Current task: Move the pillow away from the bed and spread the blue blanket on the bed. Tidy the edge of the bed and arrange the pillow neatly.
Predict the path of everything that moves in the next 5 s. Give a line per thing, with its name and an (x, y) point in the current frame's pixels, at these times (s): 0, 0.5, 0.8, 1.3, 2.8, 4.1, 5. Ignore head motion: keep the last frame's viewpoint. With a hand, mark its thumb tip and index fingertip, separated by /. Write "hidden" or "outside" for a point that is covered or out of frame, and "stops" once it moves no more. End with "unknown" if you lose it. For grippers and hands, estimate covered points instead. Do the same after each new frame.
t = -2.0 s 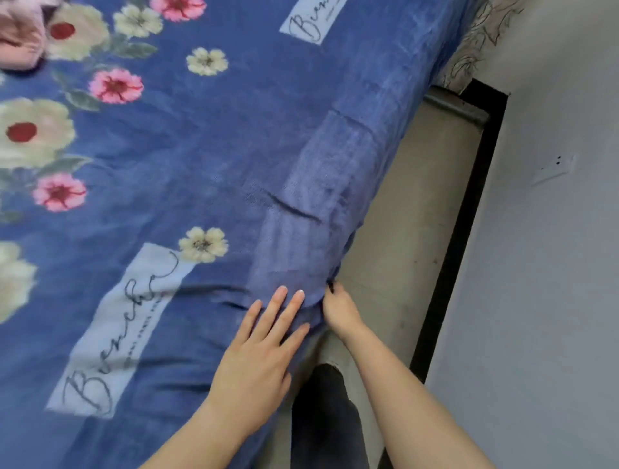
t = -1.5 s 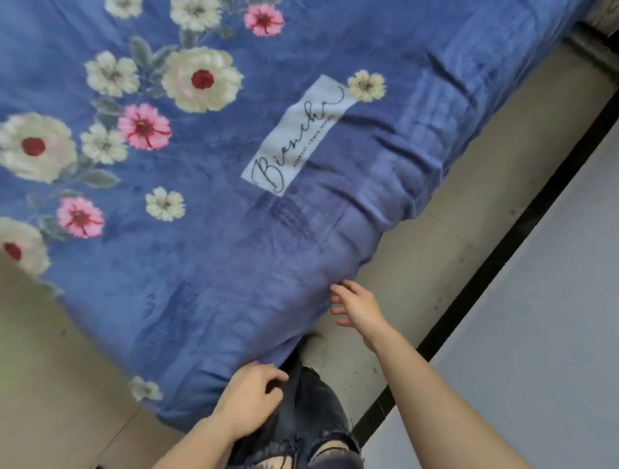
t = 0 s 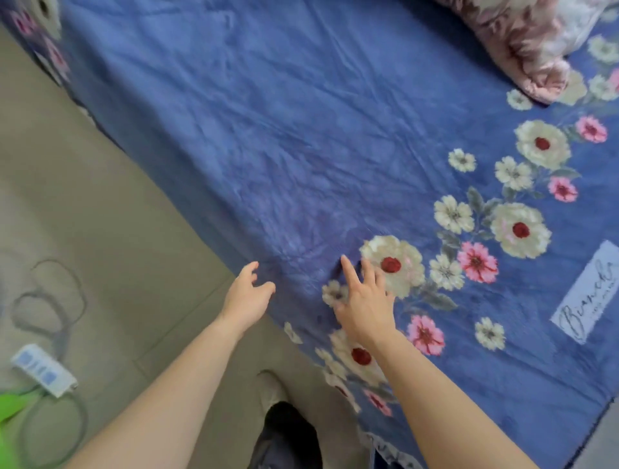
blue floral blanket: (368, 155) (368, 155) (368, 155) (368, 155) outside outside outside
left hand: (272, 285)/(259, 262) (152, 142)/(153, 124) outside outside outside outside outside
right hand: (341, 294)/(346, 252) (209, 129)/(225, 95) outside outside outside outside outside

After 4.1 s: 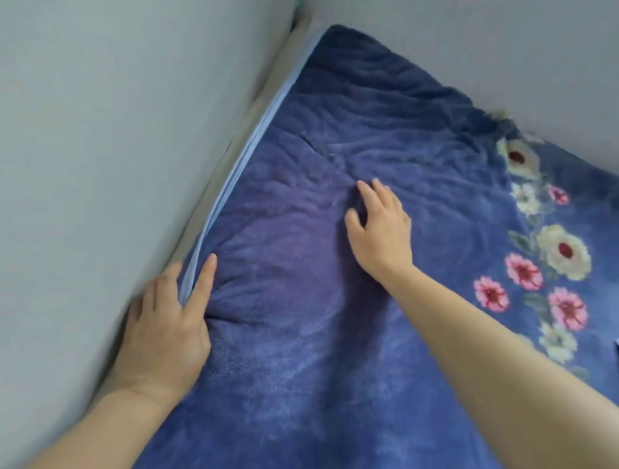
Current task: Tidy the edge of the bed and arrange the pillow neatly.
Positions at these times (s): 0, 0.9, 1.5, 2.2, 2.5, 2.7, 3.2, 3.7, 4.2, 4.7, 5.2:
blue floral blanket: (368, 280) (411, 195) (377, 157) (358, 129) (346, 121) (342, 139) (396, 167) (385, 217) (355, 320) outside outside
left hand: (184, 313)/(202, 261) (310, 163)/(293, 135) (309, 132)/(282, 119) (310, 137)/(282, 121) (312, 140)/(286, 120) (311, 139)/(286, 120) (309, 133)/(289, 105) (222, 191)/(239, 146) (175, 460)/(137, 403) outside outside
right hand: (353, 208)/(366, 181) (369, 213)/(402, 190) (386, 58)/(401, 61) (343, 12)/(342, 19) outside (299, 36)/(297, 34) (364, 172)/(365, 149) (349, 208)/(351, 168) (338, 245)/(345, 209) outside outside

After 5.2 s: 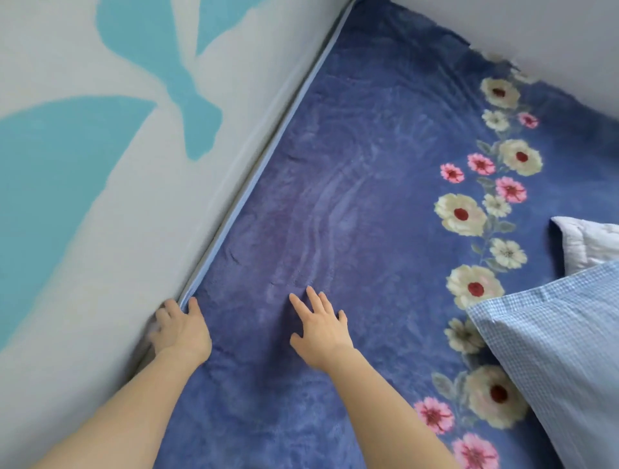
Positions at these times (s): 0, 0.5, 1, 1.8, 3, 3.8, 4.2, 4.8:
blue floral blanket: (387, 251) outside stops
light blue checked pillow: (566, 363) (566, 363) (612, 332) (427, 171) (364, 117) stops
pink and white floral pillow: (588, 244) (588, 244) (588, 244) (588, 244) (588, 244) outside outside outside
left hand: (196, 337)/(188, 301) (493, 306)/(480, 282) outside/(560, 280) (399, 131)/(391, 112) (499, 351)/(486, 316) outside outside outside
right hand: (297, 331)/(294, 292) (604, 305)/(614, 284) outside (609, 94)/outside (550, 397)/(551, 396) outside outside unknown

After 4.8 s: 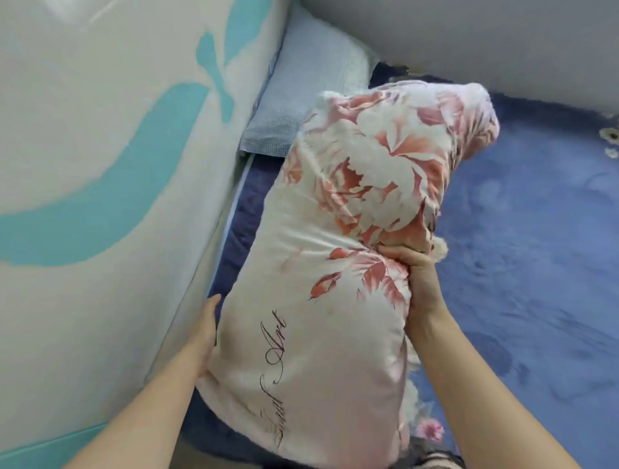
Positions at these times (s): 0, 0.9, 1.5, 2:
pink and white floral pillow: (343, 261) (261, 321) (224, 333) (221, 330)
left hand: (223, 291)/(239, 297) (186, 426)/(175, 419) (151, 427)/(154, 433) (162, 426)/(139, 397)
right hand: (377, 256)/(375, 253) (315, 353)/(340, 352) (323, 363)/(323, 375) (295, 385)/(306, 348)

